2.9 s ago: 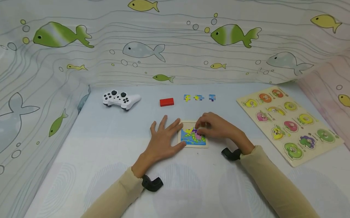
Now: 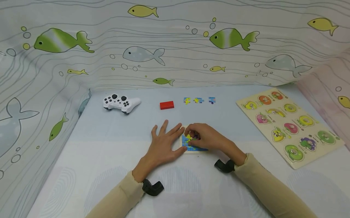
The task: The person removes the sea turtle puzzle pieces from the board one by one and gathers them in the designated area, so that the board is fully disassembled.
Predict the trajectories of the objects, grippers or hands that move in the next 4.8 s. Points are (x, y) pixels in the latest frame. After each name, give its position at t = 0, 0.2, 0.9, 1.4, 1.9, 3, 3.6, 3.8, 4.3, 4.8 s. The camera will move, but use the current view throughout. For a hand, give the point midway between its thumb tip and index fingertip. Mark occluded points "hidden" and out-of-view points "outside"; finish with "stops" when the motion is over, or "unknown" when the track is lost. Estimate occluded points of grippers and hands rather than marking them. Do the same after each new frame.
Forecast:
blue and yellow puzzle piece: (187, 139) (187, 139) (188, 138) (189, 136) (191, 129) (192, 116) (187, 113) stops
right hand: (185, 141) (185, 141) (185, 140) (185, 137) (188, 130) (190, 117) (185, 114) stops

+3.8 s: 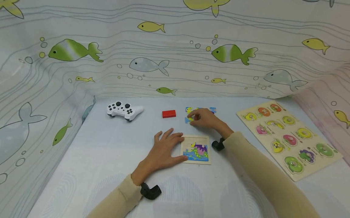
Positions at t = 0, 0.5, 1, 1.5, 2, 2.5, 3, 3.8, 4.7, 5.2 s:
left hand: (183, 149) (182, 149) (183, 149) (183, 148) (183, 148) (183, 148) (183, 148) (185, 158) (184, 158) unknown
right hand: (186, 121) (186, 120) (186, 119) (194, 129) (198, 141) (194, 145) stops

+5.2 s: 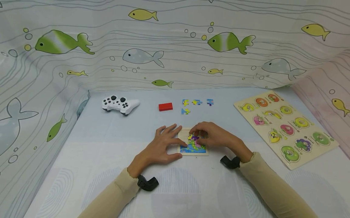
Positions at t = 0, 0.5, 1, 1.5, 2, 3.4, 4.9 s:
green, yellow and purple puzzle piece: (193, 139) (193, 139) (193, 139) (193, 138) (194, 135) (198, 118) (197, 112)
right hand: (189, 139) (188, 141) (188, 141) (188, 140) (190, 136) (196, 119) (195, 111)

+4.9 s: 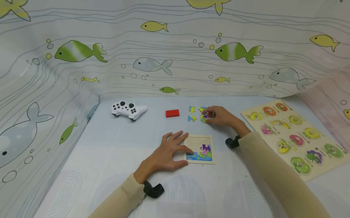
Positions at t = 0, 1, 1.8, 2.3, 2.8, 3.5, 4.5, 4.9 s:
right hand: (201, 118) (204, 135) (203, 147) (203, 147) (203, 148) (203, 149) (203, 147) (204, 145)

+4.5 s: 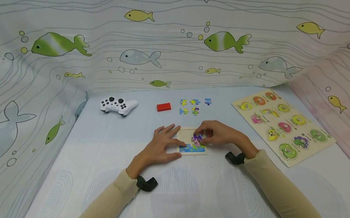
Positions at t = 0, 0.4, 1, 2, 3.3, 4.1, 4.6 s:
purple and pink puzzle piece: (197, 138) (197, 136) (202, 129) (208, 121) (209, 114) (209, 112) (208, 111)
right hand: (195, 140) (195, 138) (200, 131) (206, 123) (207, 114) (206, 113) (206, 112)

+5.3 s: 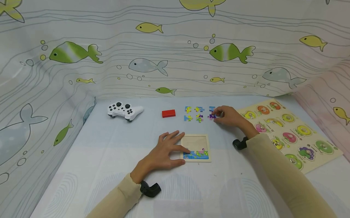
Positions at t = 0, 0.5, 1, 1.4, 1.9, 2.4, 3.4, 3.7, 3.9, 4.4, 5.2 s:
right hand: (211, 118) (211, 118) (208, 124) (203, 133) (196, 144) (194, 149) (187, 153) stops

